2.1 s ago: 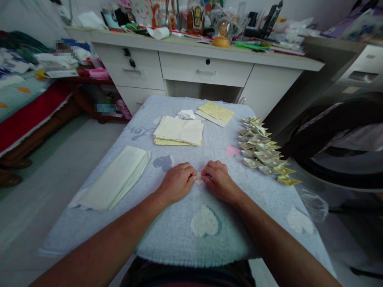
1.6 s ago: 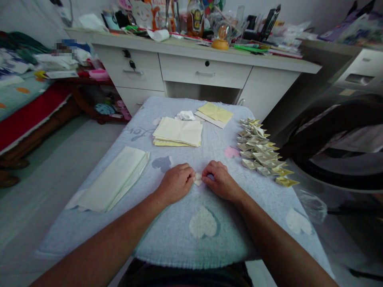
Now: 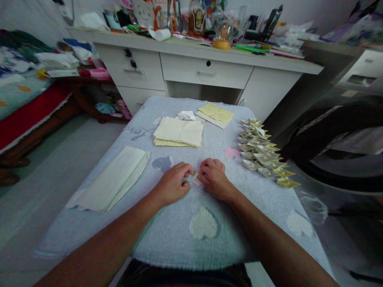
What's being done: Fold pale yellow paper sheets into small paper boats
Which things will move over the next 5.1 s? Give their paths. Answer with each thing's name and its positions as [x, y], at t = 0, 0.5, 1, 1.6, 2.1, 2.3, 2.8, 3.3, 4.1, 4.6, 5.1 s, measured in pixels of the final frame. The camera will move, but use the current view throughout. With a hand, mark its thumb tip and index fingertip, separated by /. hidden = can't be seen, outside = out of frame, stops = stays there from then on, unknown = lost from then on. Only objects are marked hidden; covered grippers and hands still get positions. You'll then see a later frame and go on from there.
small folded pale yellow paper boat: [195, 180] [196, 180] [196, 180] [198, 179] [199, 178] [200, 177] [200, 176] [200, 177] [199, 173] [197, 174] [197, 175]
left hand: [185, 183]/[192, 178] [193, 177]/[191, 180] [192, 176]/[190, 180] [194, 179]/[193, 177] [198, 179]/[197, 175] [199, 178]/[198, 179] [197, 176]/[196, 180] [198, 177]/[196, 181] [194, 171]/[192, 177] [197, 176]/[195, 169] [196, 174]/[197, 174]

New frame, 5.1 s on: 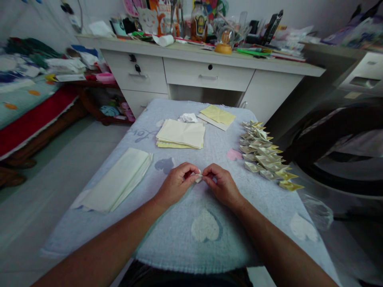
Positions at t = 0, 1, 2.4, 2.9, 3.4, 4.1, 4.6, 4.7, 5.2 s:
left hand: [199, 176]/[199, 176] [198, 176]/[198, 176] [199, 180]/[195, 178] [200, 176]/[196, 177] [199, 174]/[194, 176] [198, 178]/[199, 177] [194, 179]/[197, 183] stops
right hand: [203, 178]/[203, 179] [199, 178]/[201, 180] [198, 181]/[202, 182] [197, 183]/[200, 183] [196, 181]/[197, 183] [208, 179]/[203, 180] [206, 180]/[201, 181] [205, 182]/[201, 182] [203, 183]/[202, 184]

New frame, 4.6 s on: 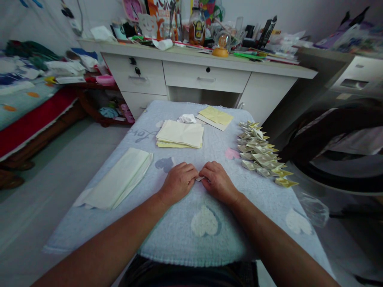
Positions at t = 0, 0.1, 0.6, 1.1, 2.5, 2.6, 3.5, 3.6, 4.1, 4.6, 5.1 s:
left hand: [194, 177]/[196, 181] [193, 178]/[195, 182] [195, 180]/[195, 184] [196, 178]/[196, 180] [195, 176]/[193, 174] [196, 176]/[193, 175] [197, 175]/[199, 170] [197, 174]/[199, 171] [200, 176]/[199, 174] [198, 173]/[195, 174] [200, 177]/[200, 171]
right hand: [205, 178]/[200, 179] [204, 180]/[200, 181] [202, 181]/[201, 182] [200, 179]/[199, 181] [202, 175]/[203, 178] [202, 176]/[202, 175] [200, 179]/[199, 175] [201, 177]/[200, 178] [201, 174]/[202, 179] [197, 181]/[199, 180] [203, 171]/[206, 178]

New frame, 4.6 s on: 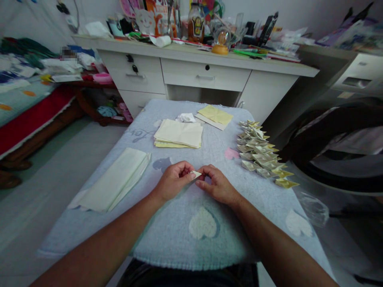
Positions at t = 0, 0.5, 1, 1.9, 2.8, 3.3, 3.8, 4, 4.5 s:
left hand: [197, 174]/[193, 175] [199, 178]/[199, 172] [198, 178]/[189, 184] [198, 179]/[190, 186] [197, 178]/[192, 185] [198, 179]/[198, 170] [194, 175]/[196, 177] [194, 176]/[196, 178] [188, 168]/[189, 170]
right hand: [196, 182]/[197, 181] [202, 172]/[205, 179] [199, 176]/[202, 179] [199, 177]/[200, 182] [198, 180]/[199, 183] [200, 176]/[200, 178] [200, 179]/[199, 170] [198, 178]/[196, 177] [209, 170]/[207, 171]

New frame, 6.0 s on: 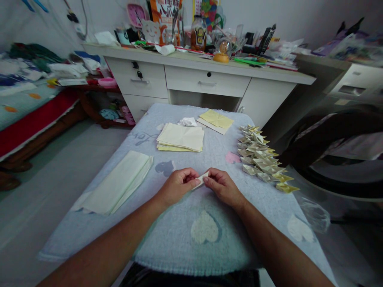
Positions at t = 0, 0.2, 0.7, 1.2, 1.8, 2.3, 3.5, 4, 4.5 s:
right hand: [203, 178]/[205, 184] [204, 183]/[204, 184] [203, 183]/[206, 183] [203, 182]/[203, 183] [202, 185]/[205, 184] [203, 179]/[204, 181] [208, 183]/[202, 180] [208, 189]/[201, 183] [202, 183]/[202, 182]

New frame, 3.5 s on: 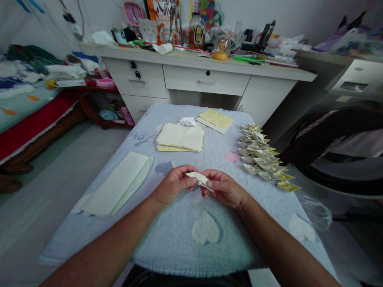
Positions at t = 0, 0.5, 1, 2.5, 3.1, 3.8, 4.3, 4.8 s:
right hand: [208, 184]/[202, 180] [208, 189]/[201, 183] [202, 184]/[202, 183] [203, 183]/[206, 181] [205, 181]/[204, 183] [203, 181]/[202, 186] stops

